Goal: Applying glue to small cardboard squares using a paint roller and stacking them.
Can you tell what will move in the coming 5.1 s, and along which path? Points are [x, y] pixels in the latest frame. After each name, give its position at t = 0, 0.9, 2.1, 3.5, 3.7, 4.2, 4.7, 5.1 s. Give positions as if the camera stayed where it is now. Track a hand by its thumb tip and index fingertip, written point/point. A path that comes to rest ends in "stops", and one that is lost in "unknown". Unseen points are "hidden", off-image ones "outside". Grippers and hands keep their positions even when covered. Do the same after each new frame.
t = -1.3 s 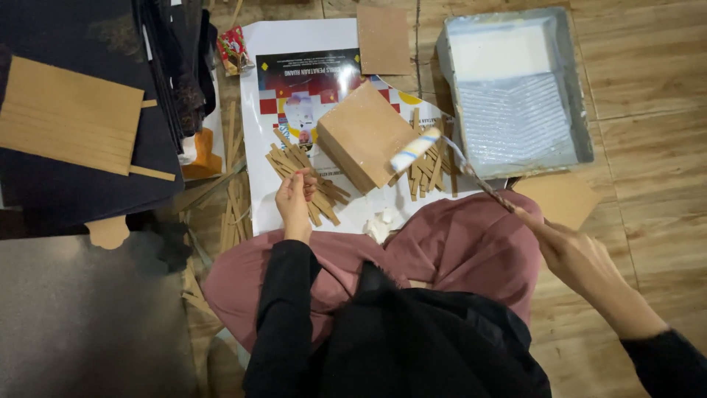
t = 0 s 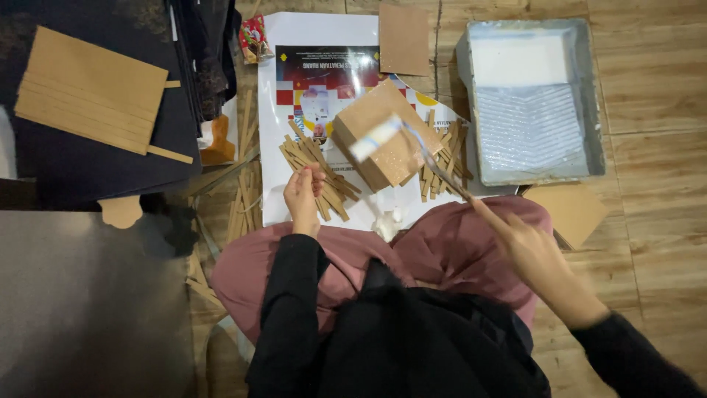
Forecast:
paint roller with blue handle: [430, 161] [534, 119] stops
brown cardboard square: [404, 39] [404, 39] [403, 42] outside outside stops
left hand: [307, 169]/[316, 166] [349, 176]/[355, 168] [333, 155]/[342, 149] [336, 152]/[346, 144] [335, 152]/[346, 145] [388, 192]/[380, 164] [412, 197]/[382, 176] [384, 199]/[369, 183]
right hand: [505, 236]/[475, 203] [558, 167]/[563, 157] [409, 80]/[404, 78] outside outside [448, 146]/[445, 141] [442, 151]/[439, 147] [437, 163]/[437, 158]

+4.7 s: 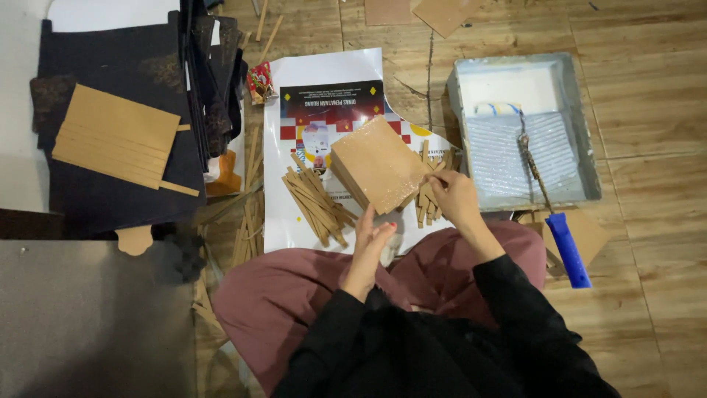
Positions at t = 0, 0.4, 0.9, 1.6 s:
brown cardboard square: [381, 164] [379, 167] [358, 99] [302, 9]
left hand: [395, 225]/[370, 204] [370, 227]/[359, 211] [326, 209]/[327, 191] [320, 212]/[319, 197]
right hand: [429, 179]/[427, 176] [423, 192]/[424, 187] [411, 130]/[412, 126] [442, 101]/[427, 92]

